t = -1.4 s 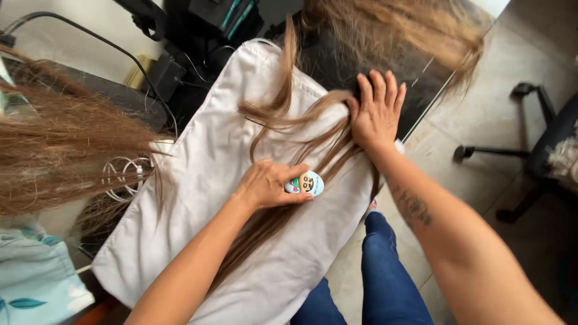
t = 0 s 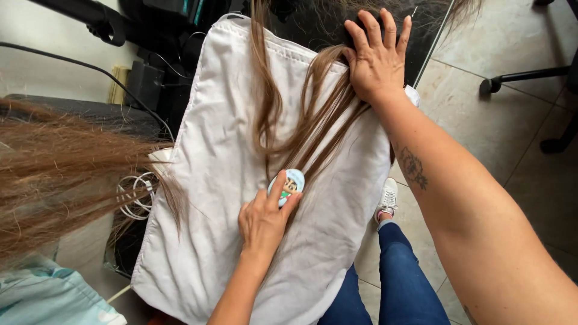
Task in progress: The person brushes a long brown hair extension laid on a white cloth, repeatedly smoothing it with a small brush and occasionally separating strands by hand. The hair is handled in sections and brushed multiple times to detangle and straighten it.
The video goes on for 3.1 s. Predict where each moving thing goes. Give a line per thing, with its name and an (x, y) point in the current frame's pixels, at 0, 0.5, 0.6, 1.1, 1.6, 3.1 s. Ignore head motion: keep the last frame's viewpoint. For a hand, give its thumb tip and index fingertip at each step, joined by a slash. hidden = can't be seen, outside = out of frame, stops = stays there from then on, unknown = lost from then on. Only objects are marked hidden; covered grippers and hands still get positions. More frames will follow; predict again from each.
small light blue hairbrush: (287, 186) (254, 212) (240, 237) (219, 229) (206, 211) outside
long brown hair extension: (303, 144) (291, 161) (290, 169) (284, 159) (258, 171) outside
left hand: (299, 196)/(282, 173) (254, 222)/(244, 201) (233, 246)/(226, 229) (246, 225)/(205, 223) (222, 205)/(211, 217) outside
right hand: (342, 49)/(348, 22) (347, 47)/(349, 20) (347, 46)/(348, 20) (349, 55)/(360, 32) (315, 104)/(327, 91) outside

